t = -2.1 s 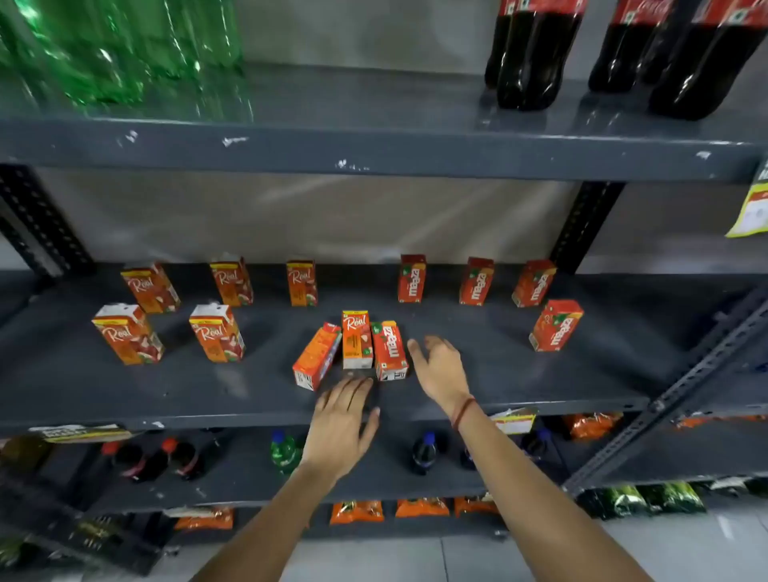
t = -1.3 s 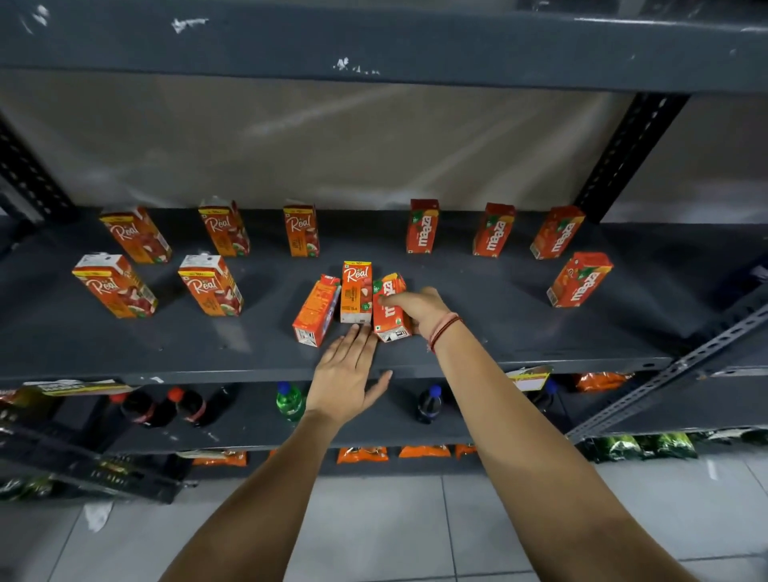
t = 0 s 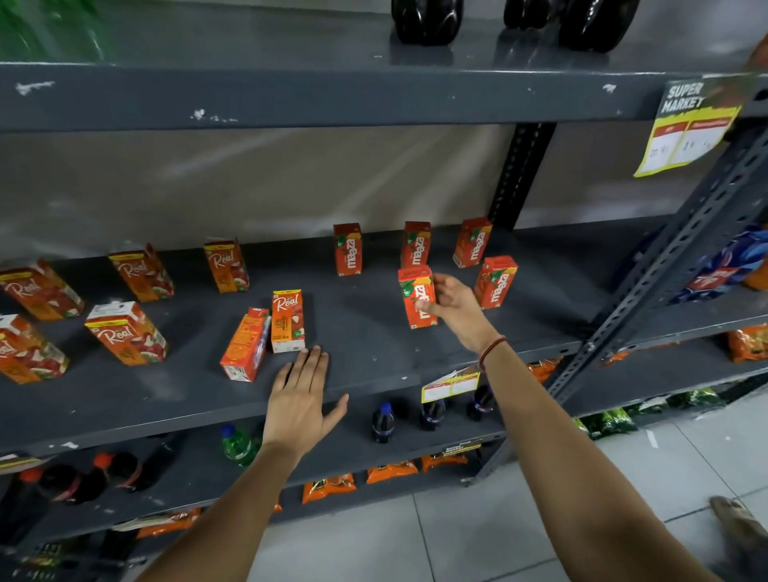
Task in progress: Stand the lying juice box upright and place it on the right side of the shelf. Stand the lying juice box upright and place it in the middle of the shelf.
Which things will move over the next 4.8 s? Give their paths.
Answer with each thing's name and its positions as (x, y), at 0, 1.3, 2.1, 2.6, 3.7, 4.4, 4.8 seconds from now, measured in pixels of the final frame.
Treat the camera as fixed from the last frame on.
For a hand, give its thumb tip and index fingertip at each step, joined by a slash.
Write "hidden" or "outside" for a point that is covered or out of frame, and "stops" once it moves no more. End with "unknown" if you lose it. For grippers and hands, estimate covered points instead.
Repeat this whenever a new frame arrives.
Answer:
orange Real juice box: (288, 320) (288, 320) (277, 325) (284, 317) (255, 298) (219, 317) (220, 316)
left hand: (344, 393)/(318, 365) (320, 402)/(302, 371) (307, 403)/(293, 368) (307, 404)/(294, 367) (265, 427)/(262, 392) (228, 440)/(213, 396) (229, 442)/(213, 394)
right hand: (416, 305)/(423, 282) (332, 320)/(340, 321) (248, 339)/(285, 319) (281, 327)/(288, 322) (246, 314)/(265, 293) (215, 337)/(226, 291) (227, 334)/(279, 307)

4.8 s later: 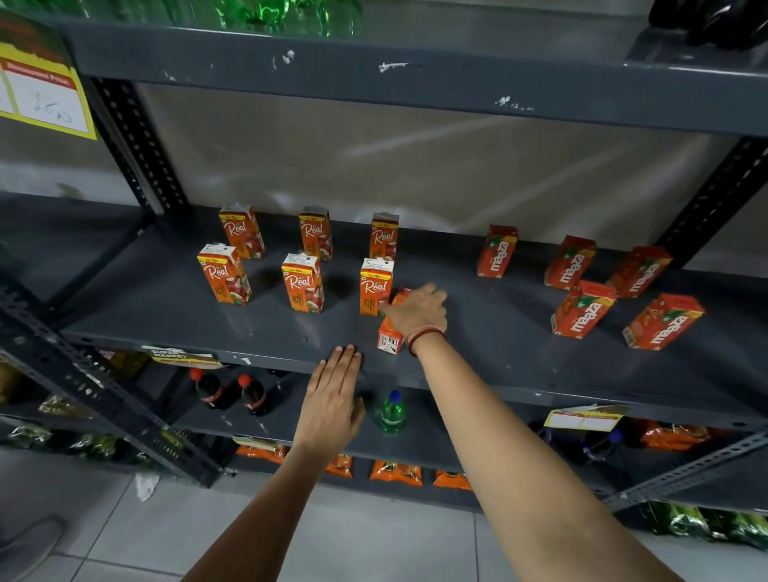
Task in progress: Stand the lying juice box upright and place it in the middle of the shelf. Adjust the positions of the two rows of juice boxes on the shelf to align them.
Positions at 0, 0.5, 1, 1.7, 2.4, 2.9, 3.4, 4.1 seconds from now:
red Maaza juice box: (392, 326) (425, 331) (441, 341) (508, 311) (508, 300) stops
left hand: (359, 399)/(356, 353) (379, 395)/(363, 349) (370, 397)/(362, 349) (431, 400)/(415, 350) (440, 402)/(421, 357) (350, 332)/(306, 304) (323, 305)/(292, 293) (322, 308)/(300, 307)
right hand: (378, 304)/(424, 291) (426, 322)/(423, 321) (446, 336)/(437, 327) (508, 314)/(509, 295) (511, 311)/(518, 286) (436, 327)/(448, 324) (350, 299)/(386, 301) (357, 301)/(388, 302)

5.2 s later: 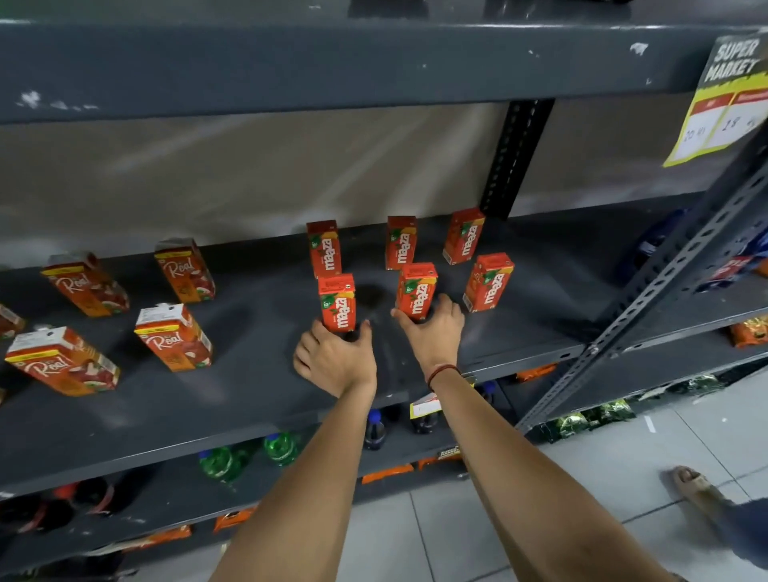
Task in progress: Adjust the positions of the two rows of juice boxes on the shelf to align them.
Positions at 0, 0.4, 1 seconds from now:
right hand: (393, 310)/(434, 300) (400, 314)/(422, 315) (395, 318)/(423, 316)

